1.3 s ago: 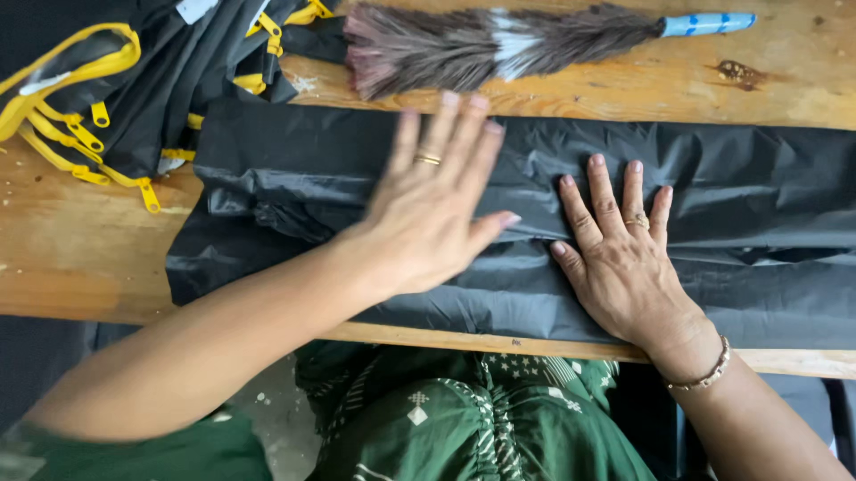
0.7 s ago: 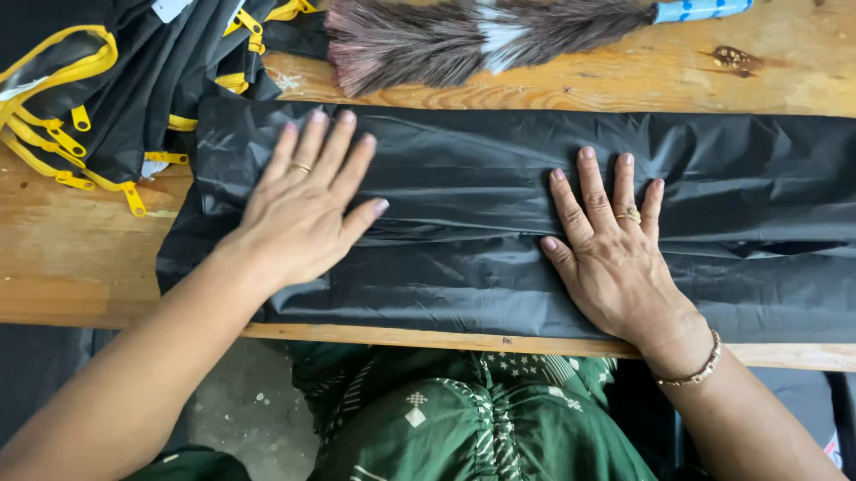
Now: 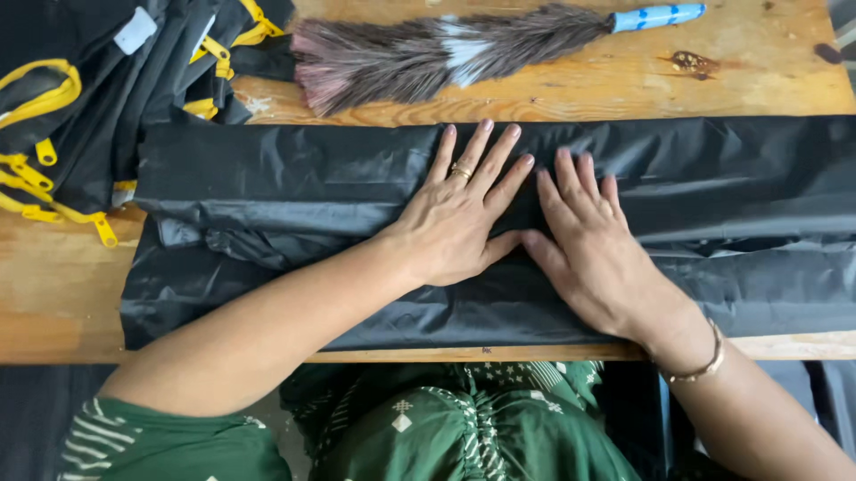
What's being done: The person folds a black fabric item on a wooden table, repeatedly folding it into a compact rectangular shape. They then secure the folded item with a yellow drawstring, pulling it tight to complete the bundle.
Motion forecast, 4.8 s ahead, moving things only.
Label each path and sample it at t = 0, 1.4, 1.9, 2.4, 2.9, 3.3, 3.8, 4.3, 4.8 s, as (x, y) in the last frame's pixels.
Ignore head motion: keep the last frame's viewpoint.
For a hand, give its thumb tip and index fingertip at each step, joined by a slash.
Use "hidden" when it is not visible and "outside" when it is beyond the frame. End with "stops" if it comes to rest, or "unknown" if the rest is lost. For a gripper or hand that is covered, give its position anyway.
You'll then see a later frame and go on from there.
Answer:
long black waterproof fabric item: (515, 238) (523, 236) (518, 229) (512, 222) (507, 203) (493, 207) (500, 204) (512, 201) (505, 206)
left hand: (529, 237)/(531, 158) (524, 237)/(507, 215) (464, 223)/(521, 235) (461, 222)/(473, 236) (455, 258)/(421, 176) (345, 168)/(334, 165) (384, 184)/(325, 142) (361, 147)/(334, 148) (366, 157)/(342, 170)
right hand: (529, 241)/(539, 175) (583, 287)/(559, 285) (588, 246)/(589, 244) (578, 203)/(589, 202) (564, 175)/(586, 183) (566, 172)/(615, 175) (575, 171)/(593, 181) (582, 161)/(627, 167) (512, 158)/(533, 125)

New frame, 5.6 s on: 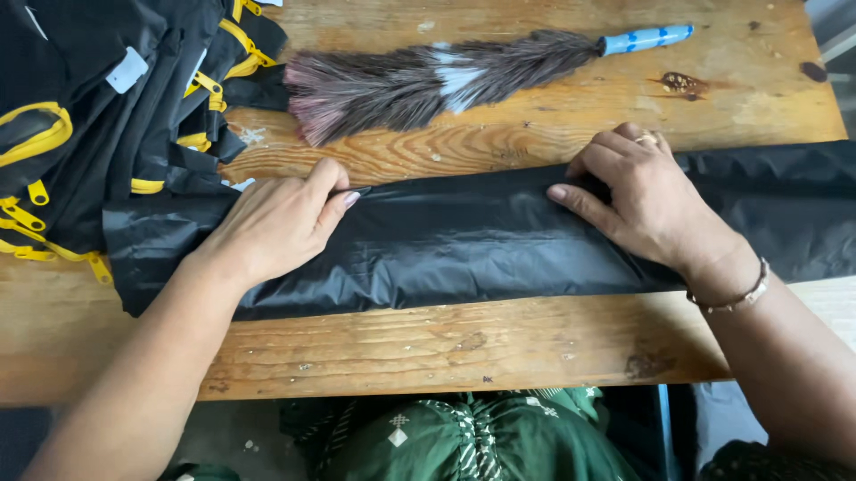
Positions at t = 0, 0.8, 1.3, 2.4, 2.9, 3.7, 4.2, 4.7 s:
long black waterproof fabric item: (515, 238) (505, 234) (518, 229) (532, 252) (456, 286) (435, 285) (433, 285) (429, 281)
left hand: (349, 198)/(333, 190) (327, 197)/(300, 183) (471, 225)/(429, 156) (511, 239)/(468, 206) (440, 267)/(421, 228) (415, 238)/(410, 222) (410, 234)/(406, 226) (407, 233)/(406, 222)
right hand: (555, 195)/(576, 184) (557, 158)/(589, 165) (554, 155)/(601, 169) (550, 168)/(574, 175) (623, 273)/(625, 230) (632, 181)/(690, 202) (625, 147)/(674, 151) (452, 308)/(461, 211)

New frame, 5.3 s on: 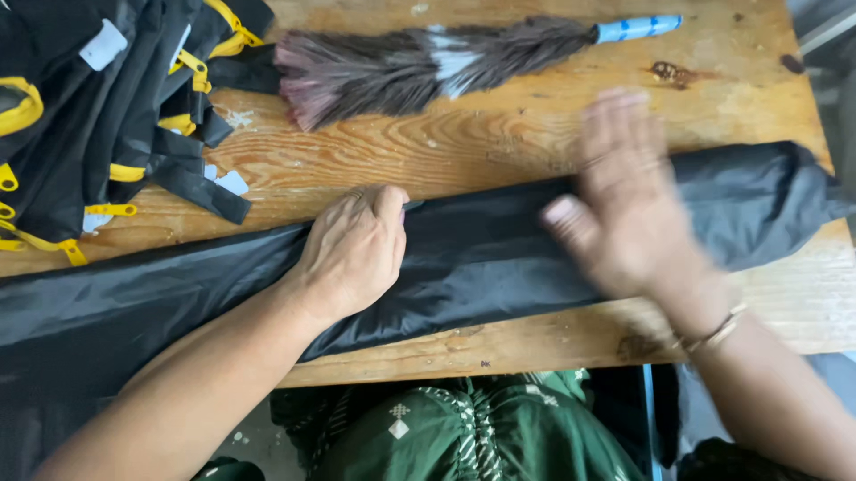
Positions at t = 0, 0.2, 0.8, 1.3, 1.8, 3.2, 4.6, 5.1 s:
long black waterproof fabric item: (425, 265) (403, 278) (420, 269) (421, 269) (429, 268) (508, 257) (519, 248) (517, 247)
left hand: (395, 219)/(397, 211) (395, 231)/(400, 205) (397, 218)/(400, 200) (397, 216)/(399, 201) (400, 216)/(406, 197) (363, 234)/(303, 167) (394, 275)/(366, 204) (399, 275)/(382, 185)
right hand: (552, 210)/(591, 113) (403, 340)/(403, 233) (604, 173)/(657, 90) (493, 263)/(499, 181) (529, 245)/(546, 155) (554, 275)/(544, 202) (549, 221)/(542, 160) (535, 216)/(539, 176)

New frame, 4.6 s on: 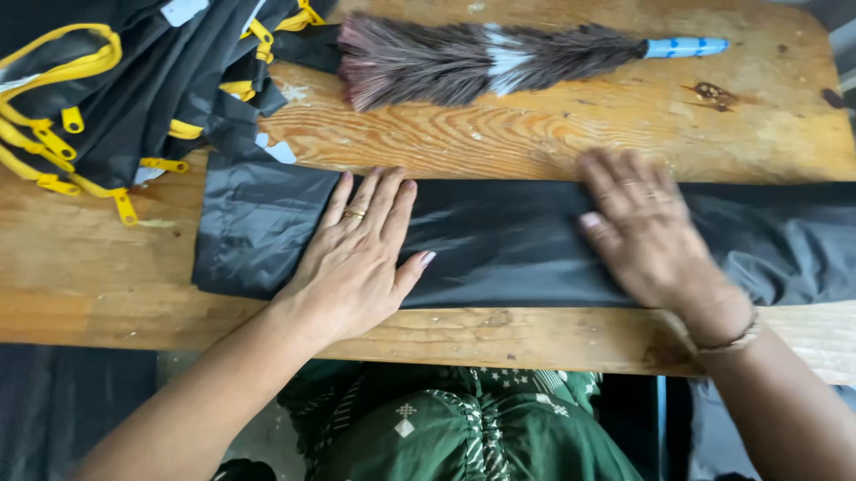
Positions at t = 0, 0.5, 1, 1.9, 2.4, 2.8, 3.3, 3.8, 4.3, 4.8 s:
long black waterproof fabric item: (555, 243) (555, 242) (548, 243) (550, 241) (545, 238) (569, 235) (573, 245) (564, 242) (594, 244) (635, 193)
left hand: (431, 256)/(411, 184) (435, 257)/(430, 166) (511, 202)/(474, 189) (447, 190)/(430, 170) (437, 178)/(428, 185) (435, 180)/(432, 139) (394, 265)/(403, 216) (380, 256)/(396, 224) (405, 275)/(382, 299) (457, 256)/(516, 170)
right hand: (585, 222)/(584, 162) (574, 214)/(581, 176) (567, 175)/(581, 186) (554, 174)/(581, 182) (553, 196)/(566, 184) (459, 301)/(464, 220) (472, 313)/(466, 225) (460, 274)/(458, 227) (477, 289)/(479, 226) (426, 353)/(471, 343)

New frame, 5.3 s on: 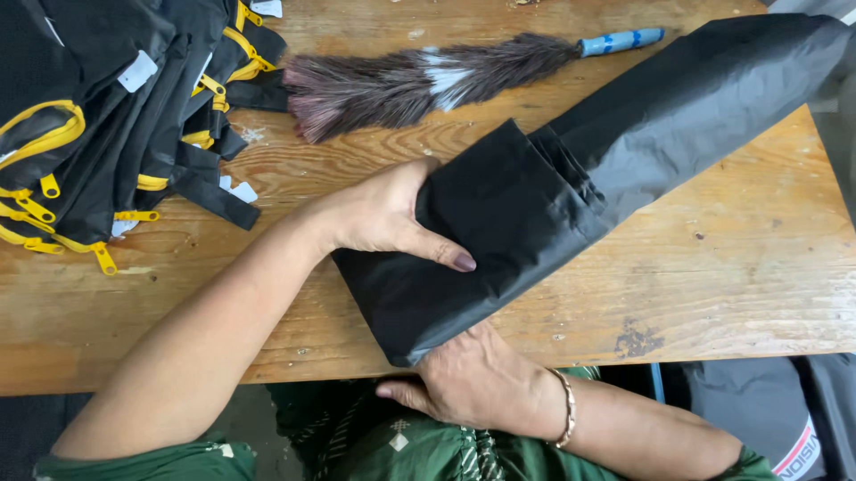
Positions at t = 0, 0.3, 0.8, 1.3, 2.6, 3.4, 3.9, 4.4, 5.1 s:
long black waterproof fabric item: (595, 180) (577, 178) (567, 173) (534, 185) (541, 225) (557, 249) (558, 214) (558, 214) (576, 218)
left hand: (468, 269)/(484, 215) (480, 253)/(502, 191) (491, 248)/(448, 157) (494, 232)/(416, 184) (518, 253)/(441, 173) (520, 217)/(474, 201) (486, 177)/(470, 199) (422, 338)/(435, 242) (339, 298)/(364, 262)
right hand: (381, 390)/(393, 313) (424, 432)/(460, 377) (484, 297)/(511, 274) (476, 321)/(484, 311) (494, 172)/(508, 158) (524, 161)/(535, 165) (519, 280)/(471, 256) (523, 261)/(500, 235) (542, 262)/(507, 245)

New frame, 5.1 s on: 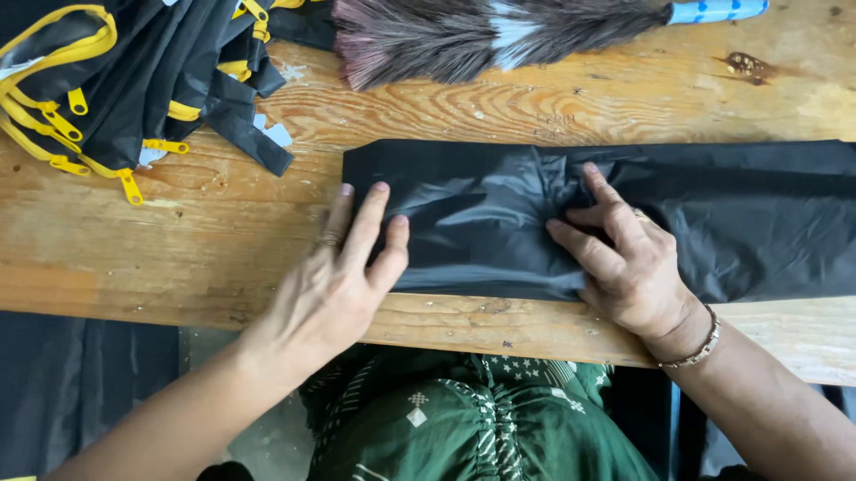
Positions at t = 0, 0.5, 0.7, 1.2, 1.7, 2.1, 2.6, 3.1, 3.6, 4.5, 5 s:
long black waterproof fabric item: (642, 207) (641, 214) (645, 215) (606, 211) (587, 210) (557, 226) (544, 235) (540, 240) (532, 242) stops
left hand: (369, 259)/(399, 224) (354, 268)/(381, 232) (424, 304)/(424, 218) (587, 179)/(542, 124) (572, 198)/(556, 133) (525, 218)/(511, 155) (543, 200)/(492, 171) (530, 182)/(492, 169) (518, 179)/(498, 172) (521, 171)/(493, 174) (521, 171)/(495, 172)
right hand: (589, 249)/(554, 226) (564, 248)/(532, 229) (571, 247)/(531, 227) (504, 266)/(491, 207) (637, 216)/(657, 154) (619, 227)/(652, 169) (606, 184)/(629, 186) (607, 164)/(633, 178) (612, 167)/(640, 163) (664, 218)/(672, 158) (586, 315)/(593, 222)

